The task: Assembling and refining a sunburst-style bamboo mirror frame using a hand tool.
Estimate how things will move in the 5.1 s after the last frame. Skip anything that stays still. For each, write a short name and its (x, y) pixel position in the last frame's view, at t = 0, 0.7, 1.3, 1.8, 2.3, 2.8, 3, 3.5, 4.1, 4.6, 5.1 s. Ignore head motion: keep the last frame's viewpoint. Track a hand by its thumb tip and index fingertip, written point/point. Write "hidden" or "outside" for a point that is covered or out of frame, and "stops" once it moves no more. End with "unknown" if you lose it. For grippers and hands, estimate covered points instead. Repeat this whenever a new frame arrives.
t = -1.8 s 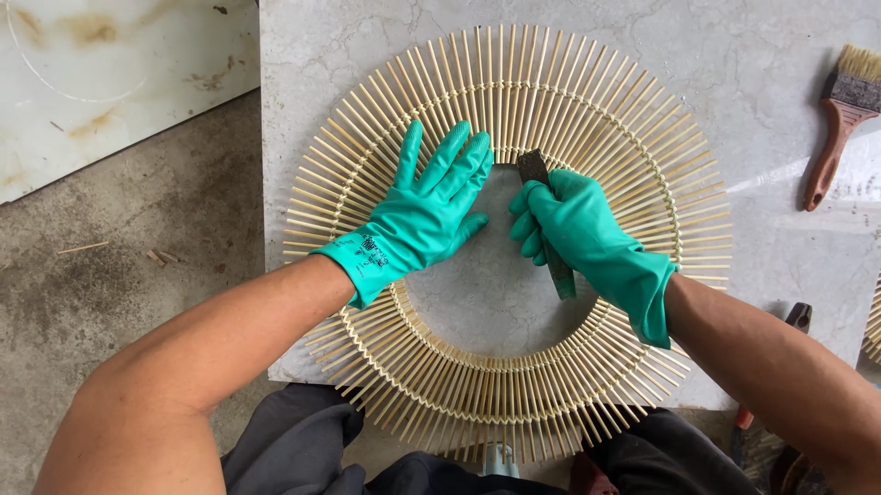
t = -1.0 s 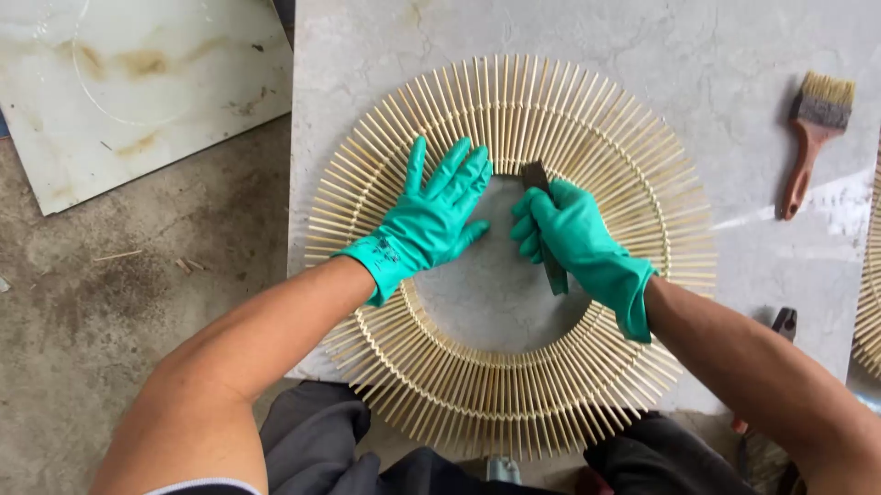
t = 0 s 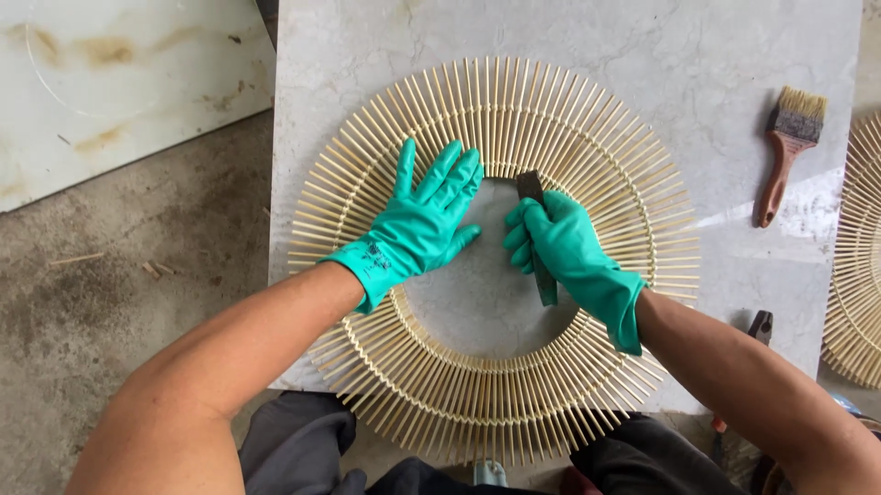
sunburst bamboo ring frame: (493, 265) (493, 262) (497, 263) (519, 257) (524, 262) (526, 263) (527, 260) (522, 263) (525, 256) (525, 262) (525, 244)
flat metal knife with green handle: (538, 238) (542, 238) (545, 253) (585, 314) (547, 224) (548, 227) (545, 228) (547, 231) (549, 224) (556, 234) (587, 317)
left hand: (474, 231)/(477, 167) (474, 231)/(476, 166) (477, 230)/(478, 165) (471, 240)/(457, 168) (479, 235)/(477, 167) (478, 235)/(475, 168) (478, 235)/(474, 169) (479, 235)/(474, 169) (481, 234)/(475, 167) (482, 234)/(475, 165) (469, 246)/(449, 176)
right hand: (527, 200)/(515, 217) (535, 204)/(520, 219) (525, 225)/(517, 241) (556, 307)/(562, 312) (523, 189)/(511, 211) (518, 193)/(508, 214) (518, 194)/(508, 216) (521, 194)/(511, 216) (529, 188)/(515, 208) (534, 197)/(522, 216) (550, 309)/(557, 319)

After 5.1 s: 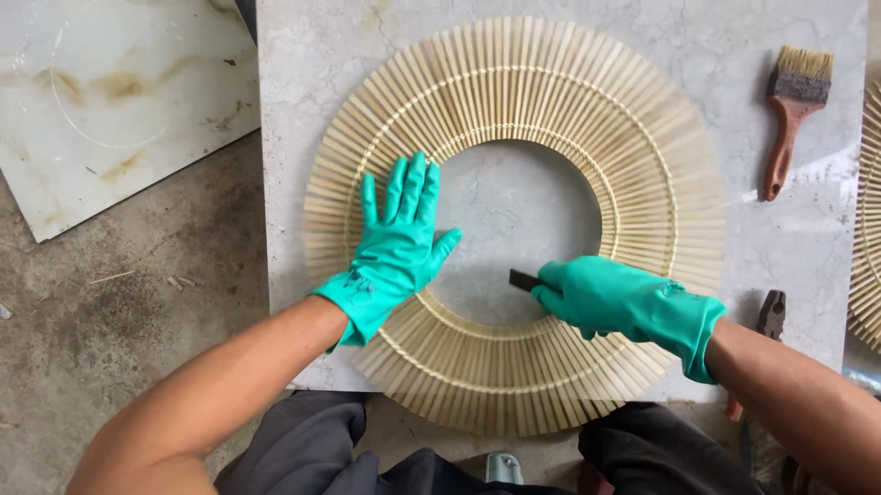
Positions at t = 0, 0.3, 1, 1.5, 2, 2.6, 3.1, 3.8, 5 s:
sunburst bamboo ring frame: (512, 231) (512, 245) (505, 237) (502, 231) (503, 216) (504, 217) (505, 216) (505, 208) (493, 212)
flat metal knife with green handle: (567, 298) (572, 293) (581, 285) (559, 300) (611, 226) (800, 213) (770, 220) stops
left hand: (458, 237)/(433, 169) (439, 279)/(419, 213) (429, 322)/(426, 269) (442, 328)/(427, 281) (442, 319)/(437, 273) (447, 322)/(438, 276) (445, 320)/(438, 277) (431, 288)/(412, 261) (415, 309)/(416, 268)
right hand: (539, 294)/(549, 304) (554, 292)/(565, 298) (557, 293)/(568, 289) (541, 313)/(542, 304) (593, 242)/(594, 228) (789, 212)/(798, 221) (732, 256)/(744, 246) (546, 300)/(546, 277) (547, 312)/(534, 271)

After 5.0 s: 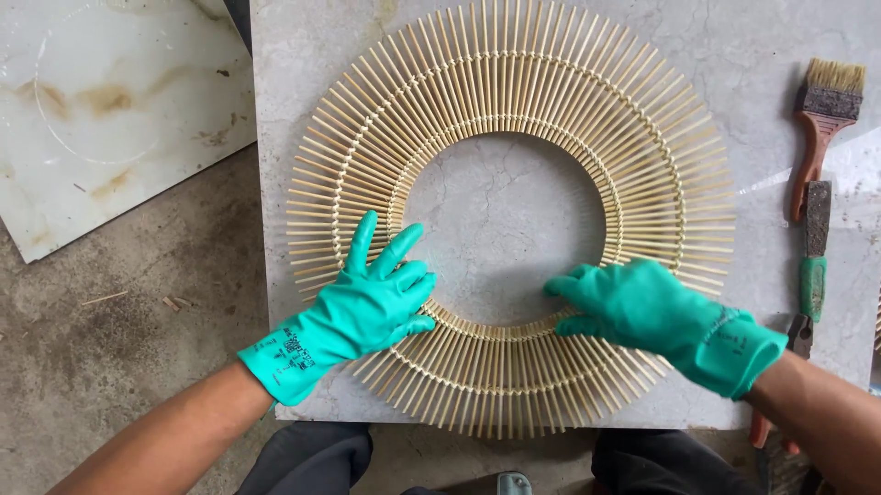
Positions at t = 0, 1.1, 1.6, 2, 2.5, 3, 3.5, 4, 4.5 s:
flat metal knife with green handle: (815, 250) hidden (564, 288) (543, 243) (524, 209) (522, 201) (525, 197) (524, 209) (528, 205)
left hand: (427, 327)/(427, 284) (450, 342)/(450, 298) (471, 209)/(454, 130) (469, 216)/(459, 139) (473, 214)/(463, 138) stops
right hand: (567, 330)/(552, 286) (740, 249)/(724, 217) (528, 279)/(539, 269) (519, 204)/(513, 222) (505, 156)/(496, 182) (508, 151)/(496, 176) (511, 149)/(499, 173) (518, 153)/(506, 176) (523, 153)/(509, 174)

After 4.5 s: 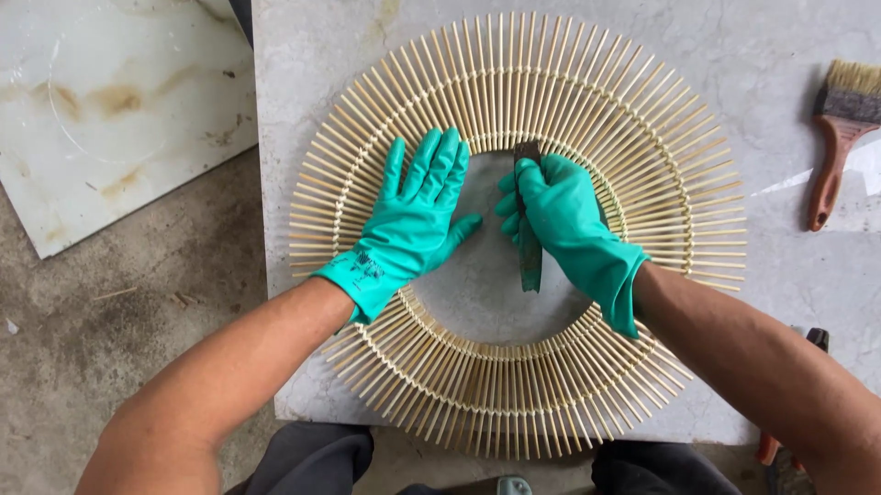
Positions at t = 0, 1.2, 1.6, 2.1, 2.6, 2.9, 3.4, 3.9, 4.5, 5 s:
flat metal knife with green handle: (529, 217) (565, 354) (530, 273) (511, 225) (514, 224) (518, 216) (520, 217) (517, 225) (524, 219) (579, 351)
left hand: (473, 221)/(459, 147) (472, 220)/(453, 147) (465, 239)/(437, 164) (466, 236)/(442, 160) (466, 233)/(442, 160) (469, 230)/(444, 157) (470, 229)/(445, 157) (469, 235)/(443, 162) (469, 232)/(441, 160) (458, 257)/(415, 182)
right hand: (524, 165)/(510, 186) (515, 319)/(525, 322) (502, 242)/(501, 257) (492, 178)/(486, 198) (497, 175)/(489, 195) (504, 170)/(494, 191) (510, 169)/(497, 189) (512, 172)/(500, 193) (516, 169)/(504, 189) (524, 331)/(537, 336)

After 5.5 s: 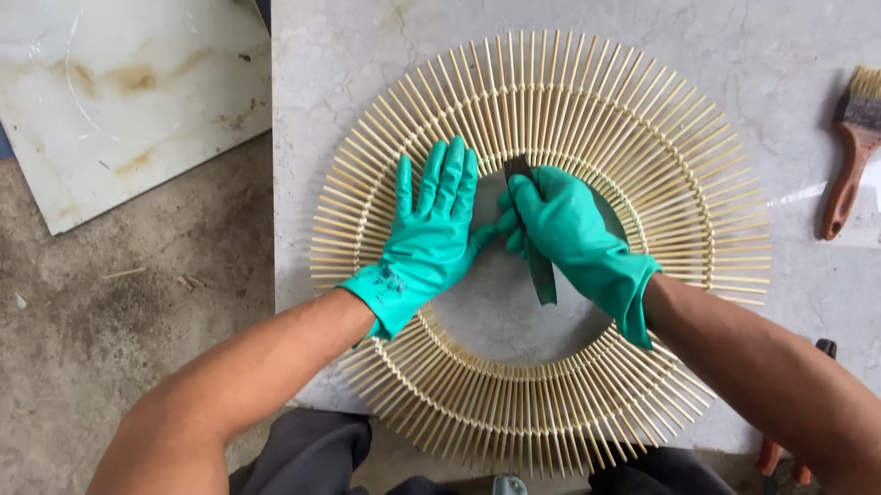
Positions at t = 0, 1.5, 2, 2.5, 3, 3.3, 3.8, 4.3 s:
sunburst bamboo ring frame: (534, 261) (540, 260) (540, 256) (540, 261) (539, 244) (538, 257) (525, 269) (526, 270)
flat metal knife with green handle: (533, 231) (538, 229) (541, 226) (547, 234) (550, 222) (564, 314) (544, 269) (529, 242)
left hand: (493, 227)/(468, 151) (493, 226)/(471, 150) (493, 226)/(471, 150) (494, 222)/(470, 147) (495, 220)/(469, 145) (494, 226)/(464, 153) (492, 241)/(469, 162) (496, 240)/(477, 168)
right hand: (517, 179)/(509, 200) (531, 179)/(519, 198) (537, 175)/(523, 195) (543, 179)/(530, 198) (550, 173)/(535, 194) (526, 283)/(527, 290) (525, 225)/(520, 242) (512, 192)/(505, 213)

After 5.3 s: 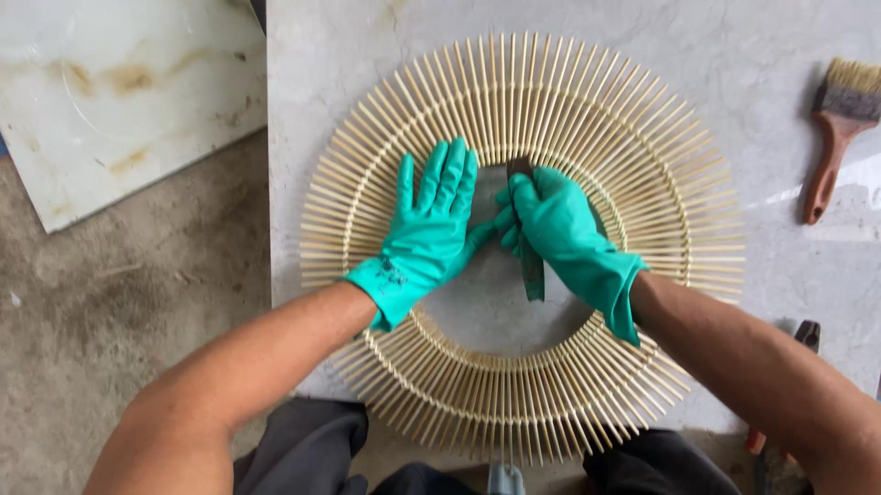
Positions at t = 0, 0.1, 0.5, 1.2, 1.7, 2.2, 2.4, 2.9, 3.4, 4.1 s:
flat metal knife with green handle: (527, 230) (527, 222) (548, 280) (541, 242) (523, 216) (523, 225) (527, 215) (528, 213) (530, 219) (533, 222)
right hand: (517, 178)/(506, 199) (517, 176)/(509, 197) (521, 239)/(519, 255) (520, 201)/(515, 219) (506, 168)/(499, 192) (509, 173)/(502, 192) (512, 166)/(503, 187) (517, 167)/(507, 187) (520, 170)/(510, 191) (527, 172)/(517, 192)

